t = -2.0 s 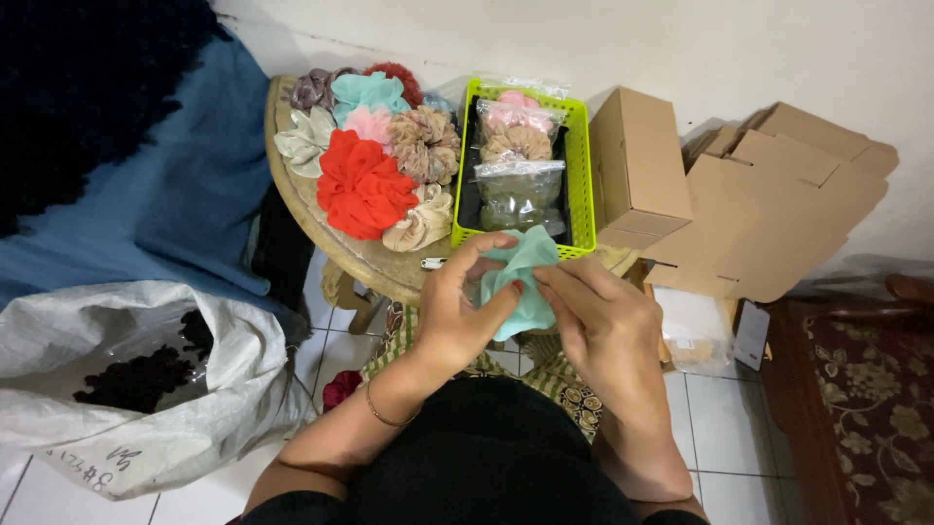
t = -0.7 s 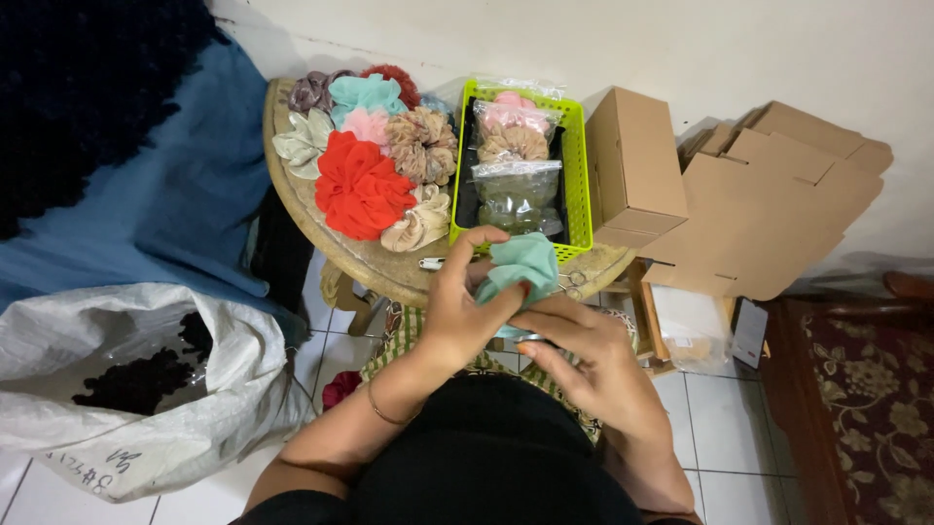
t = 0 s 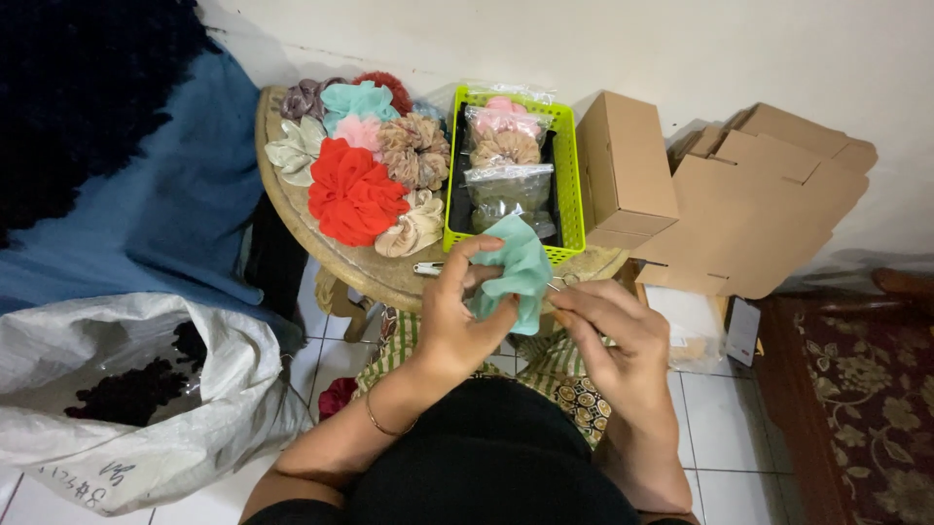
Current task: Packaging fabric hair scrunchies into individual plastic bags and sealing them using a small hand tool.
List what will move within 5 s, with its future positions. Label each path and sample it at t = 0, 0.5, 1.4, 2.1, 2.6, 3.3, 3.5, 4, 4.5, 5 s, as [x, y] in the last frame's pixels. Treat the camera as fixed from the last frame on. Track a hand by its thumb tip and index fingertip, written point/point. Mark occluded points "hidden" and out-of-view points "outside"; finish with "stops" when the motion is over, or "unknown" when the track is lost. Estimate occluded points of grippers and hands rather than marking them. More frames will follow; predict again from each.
small metal thread snips: [558, 289] [550, 319] hidden [576, 324] [539, 337] [571, 323] [575, 321] [559, 325] [535, 346] [578, 315]
left hand: [514, 296]/[504, 240] [508, 283]/[494, 230] [517, 292]/[502, 235] [512, 297]/[496, 235] [496, 276]/[488, 236] [501, 292]/[491, 232] [499, 295]/[496, 235] [501, 296]/[496, 236] [511, 303]/[502, 244] [509, 305]/[510, 248]
right hand: [559, 310]/[548, 299] [537, 316]/[526, 296] [548, 292]/[532, 283] [557, 326]/[550, 305] [528, 340]/[523, 315] [554, 322]/[549, 303] [560, 319]/[557, 298] [543, 320]/[537, 299] [534, 345]/[519, 325] [561, 323]/[557, 297]

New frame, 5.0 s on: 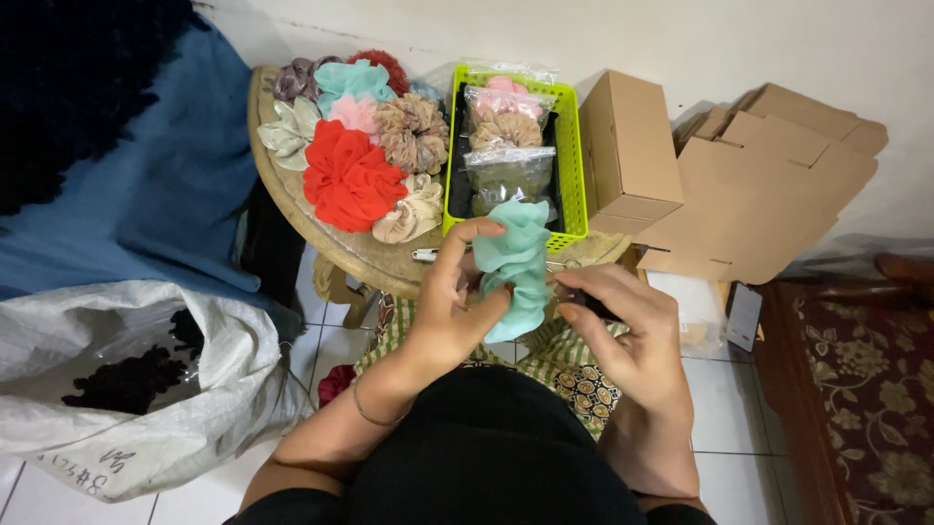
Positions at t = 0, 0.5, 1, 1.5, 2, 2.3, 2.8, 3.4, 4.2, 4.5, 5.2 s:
small metal thread snips: [578, 300] [560, 303] [574, 310] [595, 323] [540, 348] [546, 354] [574, 329] [562, 338] [554, 319] [551, 312] [586, 296]
left hand: [508, 291]/[509, 233] [505, 290]/[503, 231] [518, 294]/[511, 226] [500, 280]/[495, 223] [492, 269]/[504, 218] [507, 286]/[503, 220] [511, 317]/[520, 232] [509, 283]/[508, 222] [509, 285]/[501, 220] [514, 307]/[506, 222] [515, 293]/[516, 245]
right hand: [561, 309]/[557, 283] [547, 302]/[532, 291] [559, 311]/[549, 291] [587, 333]/[578, 301] [531, 350]/[517, 327] [543, 358]/[526, 337] [566, 334]/[545, 310] [554, 341]/[532, 317] [562, 304]/[548, 294] [541, 306]/[529, 294] [555, 290]/[541, 272]

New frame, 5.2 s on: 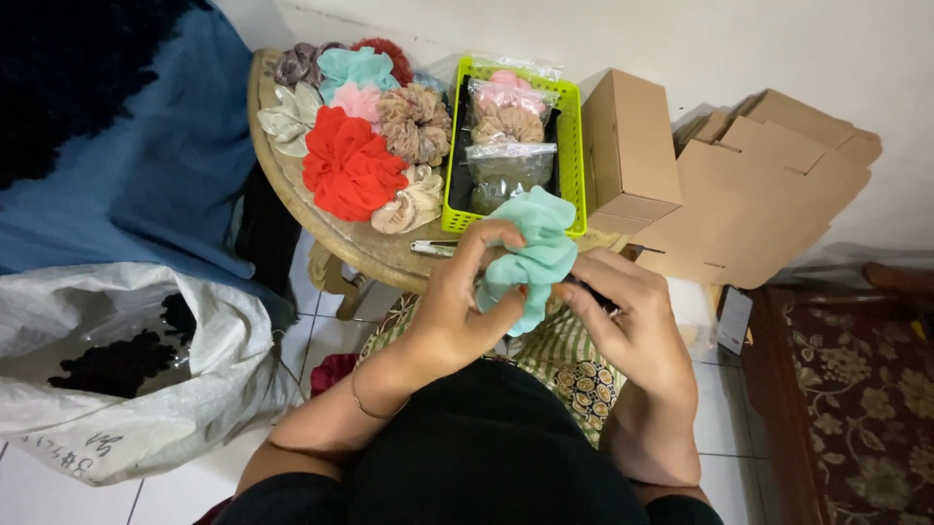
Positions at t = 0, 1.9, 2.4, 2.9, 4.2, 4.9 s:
mint green chiffon scrunchie: [530, 255] [532, 266] [524, 256] [517, 249] [536, 275] [548, 286]
small metal thread snips: [591, 293] hidden hidden [655, 376] [568, 327] [567, 339]
left hand: [520, 288]/[523, 240] [514, 289]/[515, 238] [510, 287]/[511, 230] [503, 299]/[512, 274] [530, 325]/[565, 272] [535, 314]/[555, 265]

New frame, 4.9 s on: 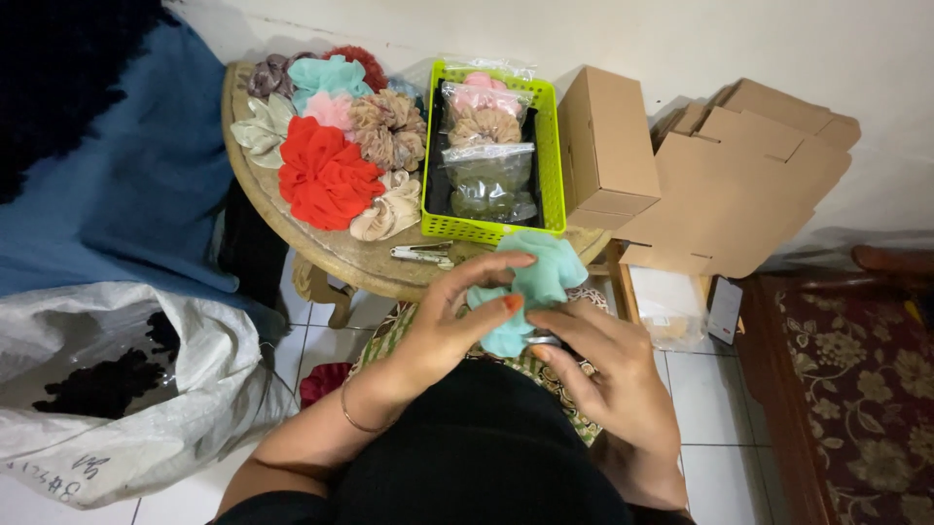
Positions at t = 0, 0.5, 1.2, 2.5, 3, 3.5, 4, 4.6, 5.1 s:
mint green chiffon scrunchie: [525, 287] [518, 277] [520, 279] [514, 271] [522, 277] stops
small metal thread snips: [546, 340] [555, 328] [586, 320] [556, 316] [581, 321] [554, 342] [569, 313] [553, 321] [580, 316]
left hand: [513, 316]/[532, 265] [513, 317]/[535, 268] [510, 308]/[518, 260] [508, 315]/[548, 286] [507, 308]/[524, 278] [517, 315]/[522, 288] [503, 308]/[537, 291] [501, 313]/[538, 277] [503, 312]/[531, 288]
right hand: [534, 353]/[533, 323] [543, 337]/[539, 310] [569, 328]/[566, 301] [544, 318]/[537, 300] [562, 323]/[558, 305] [541, 354]/[536, 327] [555, 315]/[543, 293] [553, 320]/[542, 311] [561, 316]/[558, 297]

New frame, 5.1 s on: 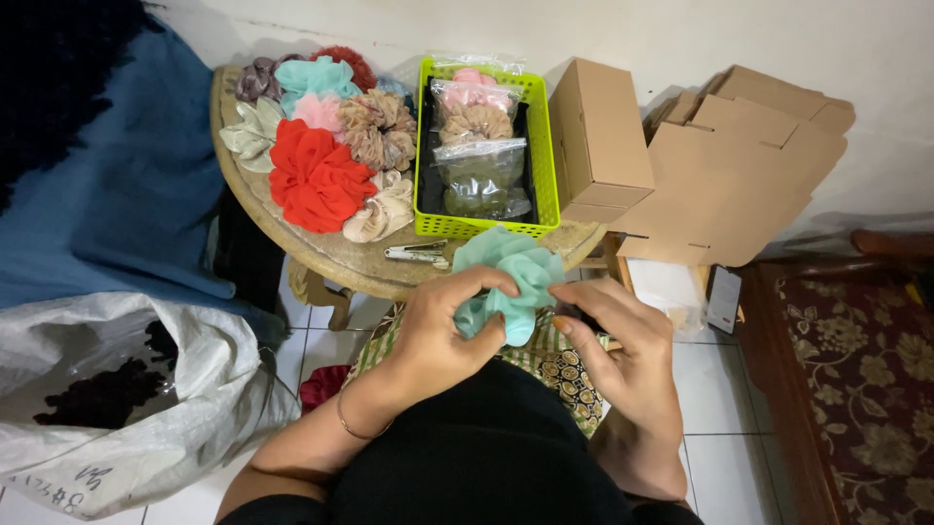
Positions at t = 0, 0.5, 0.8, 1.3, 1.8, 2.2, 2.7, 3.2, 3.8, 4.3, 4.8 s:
small metal thread snips: [572, 314] [547, 345] [566, 327] [552, 330] [563, 315] [555, 323] [540, 330] [581, 329] [556, 346] [550, 333] [545, 327]
left hand: [496, 312]/[523, 287] [501, 321]/[500, 305] [496, 323]/[496, 315] [502, 324]/[493, 310] [493, 314]/[526, 309] [495, 321]/[533, 289] [508, 336]/[526, 300] [499, 338]/[509, 310] [492, 331]/[508, 307] [484, 346]/[511, 322] [491, 343]/[529, 301]
right hand: [554, 314]/[550, 295] [534, 358]/[531, 329] [548, 340]/[548, 314] [535, 344]/[534, 319] [554, 323]/[540, 299] [553, 327]/[541, 311] [537, 338]/[537, 321] [559, 341]/[561, 311] [542, 359]/[534, 330] [539, 345]/[539, 320] [544, 336]/[539, 321]

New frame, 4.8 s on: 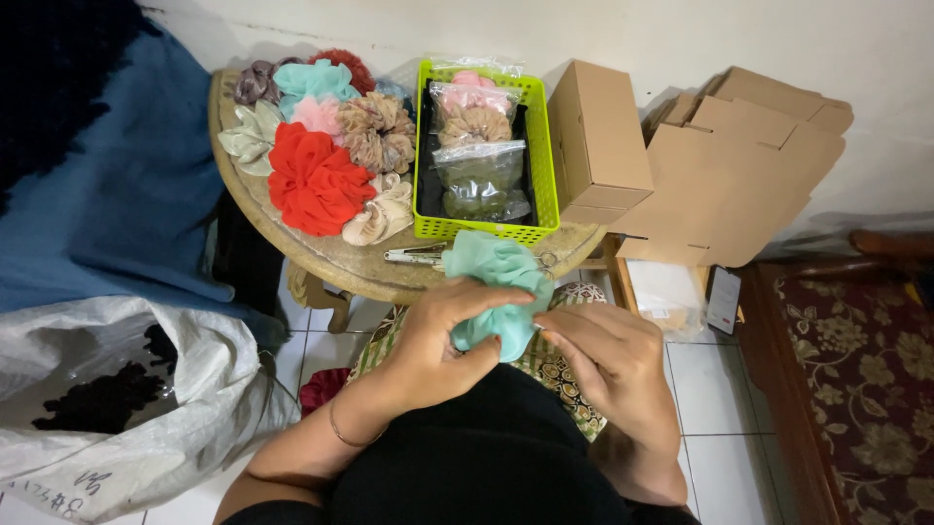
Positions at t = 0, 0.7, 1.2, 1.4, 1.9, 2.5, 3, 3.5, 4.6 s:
small metal thread snips: [543, 328] [525, 354] [555, 344] [548, 352] [541, 358] [527, 333] [529, 339] [519, 356] [537, 320]
left hand: [489, 344]/[527, 302] [499, 326]/[515, 281] [493, 331]/[518, 289] [493, 328]/[516, 286] [505, 328]/[510, 288] [502, 328]/[513, 291] [498, 328]/[511, 282] [487, 332]/[511, 294] [505, 335]/[515, 303]
right hand: [543, 337]/[537, 322] [523, 367]/[513, 336] [538, 359]/[536, 332] [532, 364]/[530, 335] [528, 367]/[520, 337] [526, 341]/[525, 317] [534, 348]/[528, 328] [521, 367]/[508, 341] [541, 333]/[535, 314]

